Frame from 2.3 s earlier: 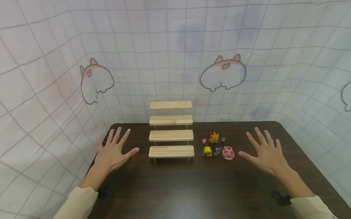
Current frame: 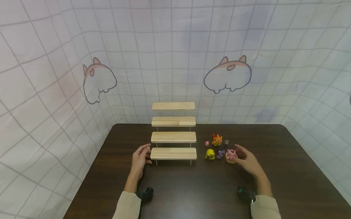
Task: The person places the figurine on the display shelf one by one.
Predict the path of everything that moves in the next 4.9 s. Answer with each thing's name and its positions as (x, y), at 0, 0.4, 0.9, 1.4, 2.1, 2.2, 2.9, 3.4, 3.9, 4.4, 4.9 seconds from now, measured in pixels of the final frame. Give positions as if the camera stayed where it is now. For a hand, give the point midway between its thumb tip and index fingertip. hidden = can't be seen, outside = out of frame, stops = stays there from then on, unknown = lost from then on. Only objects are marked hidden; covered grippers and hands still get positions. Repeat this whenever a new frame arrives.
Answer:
pink bear figurine on a tan base: (231, 156) (232, 156) (231, 156) (232, 156) (232, 156) (232, 155) (233, 153) (233, 150) (230, 146) (221, 145) (209, 146)
right hand: (230, 148) (228, 150) (228, 152) (228, 152) (228, 152) (228, 152) (229, 149) (230, 146) (227, 142) (218, 143) (206, 142)

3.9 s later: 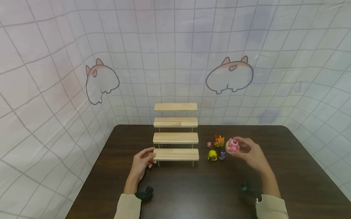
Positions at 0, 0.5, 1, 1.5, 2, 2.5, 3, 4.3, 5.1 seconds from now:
pink bear figurine on a tan base: (233, 146) (224, 146) (211, 146) (197, 148) (189, 149) (179, 144) (174, 140) (164, 134) (161, 136)
right hand: (230, 143) (220, 143) (209, 143) (195, 146) (187, 146) (177, 142) (172, 137) (162, 132) (161, 133)

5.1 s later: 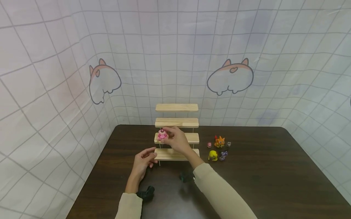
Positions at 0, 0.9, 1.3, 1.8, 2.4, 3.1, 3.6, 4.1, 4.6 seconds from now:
right hand: (162, 133) (161, 133) (162, 133) (163, 133) (186, 141) (216, 140) (223, 142) (223, 147) (221, 151)

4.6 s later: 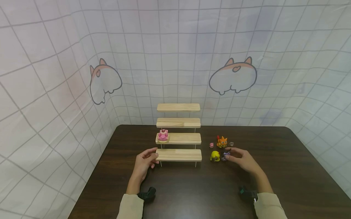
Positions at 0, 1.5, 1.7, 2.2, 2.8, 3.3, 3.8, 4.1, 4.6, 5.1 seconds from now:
purple and black figurine: (225, 156) (226, 156) (226, 156) (227, 151) (224, 147) (216, 146) (208, 146) (201, 146) (191, 146) (185, 139)
right hand: (223, 151) (224, 150) (225, 149) (227, 146) (224, 142) (216, 142) (207, 142) (201, 143) (192, 142) (185, 135)

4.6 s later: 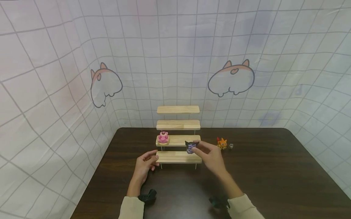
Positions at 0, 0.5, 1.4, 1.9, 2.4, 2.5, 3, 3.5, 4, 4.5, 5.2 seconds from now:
purple and black figurine: (191, 147) (184, 141) (180, 137) stops
right hand: (192, 144) (185, 137) (180, 132) (180, 132) (180, 133) (180, 133) (191, 135) (207, 136) (216, 139) (216, 145) (213, 153)

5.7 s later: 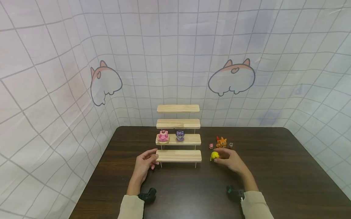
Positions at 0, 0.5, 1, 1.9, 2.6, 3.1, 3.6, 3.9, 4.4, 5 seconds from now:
yellow figurine: (214, 156) (214, 156) (215, 156) (214, 151) (211, 146) (206, 143) (199, 141) (197, 138) (195, 135) (194, 134)
right hand: (212, 153) (212, 153) (212, 153) (211, 148) (208, 144) (204, 139) (198, 138) (195, 135) (193, 133) (192, 132)

